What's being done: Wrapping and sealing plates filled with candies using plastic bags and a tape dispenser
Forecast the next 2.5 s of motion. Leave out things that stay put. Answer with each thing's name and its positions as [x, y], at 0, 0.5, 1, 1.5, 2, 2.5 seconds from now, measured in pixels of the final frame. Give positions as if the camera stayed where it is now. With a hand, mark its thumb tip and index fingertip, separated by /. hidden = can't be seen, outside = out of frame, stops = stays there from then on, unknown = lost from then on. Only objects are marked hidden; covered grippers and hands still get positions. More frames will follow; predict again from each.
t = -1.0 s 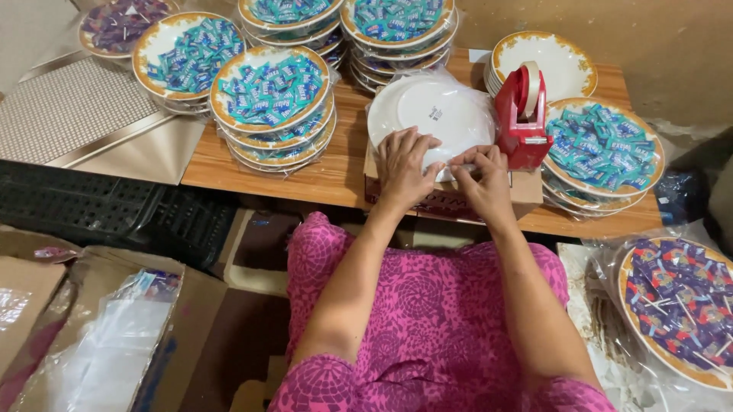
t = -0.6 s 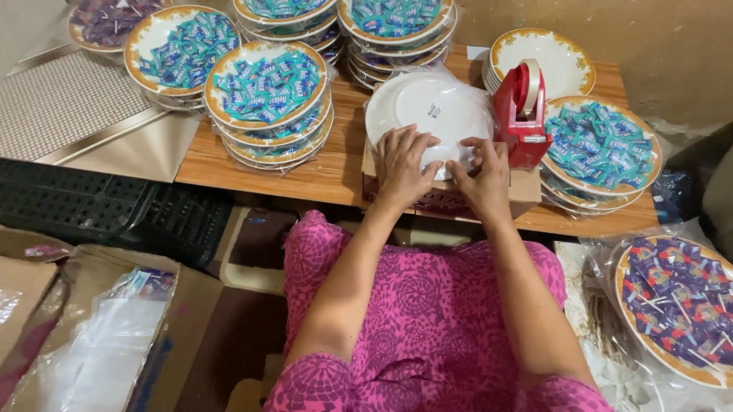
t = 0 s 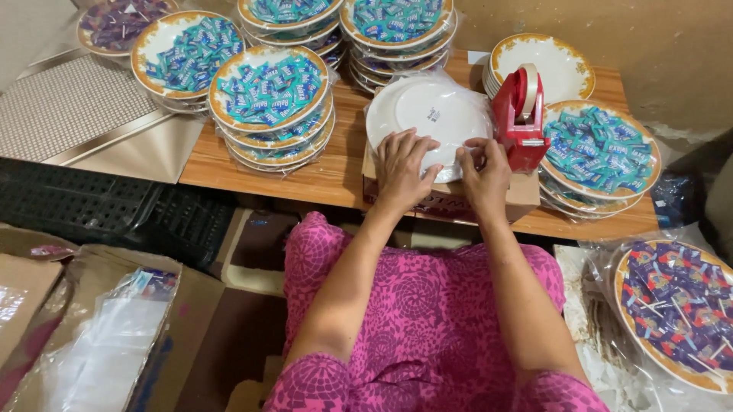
plastic-wrapped plate of purple candies: [429, 126] [429, 132] [417, 156] [455, 169] [417, 148] [417, 150]
left hand: [439, 169]/[435, 147] [445, 179]/[439, 152] [411, 201]/[445, 179] [393, 195]/[426, 181] [365, 154]/[354, 141] [359, 144]/[372, 142]
right hand: [462, 150]/[470, 146] [453, 158]/[454, 139] [484, 158]/[466, 140] [529, 158]/[490, 128] [500, 146]/[478, 115] [484, 128]/[464, 128]

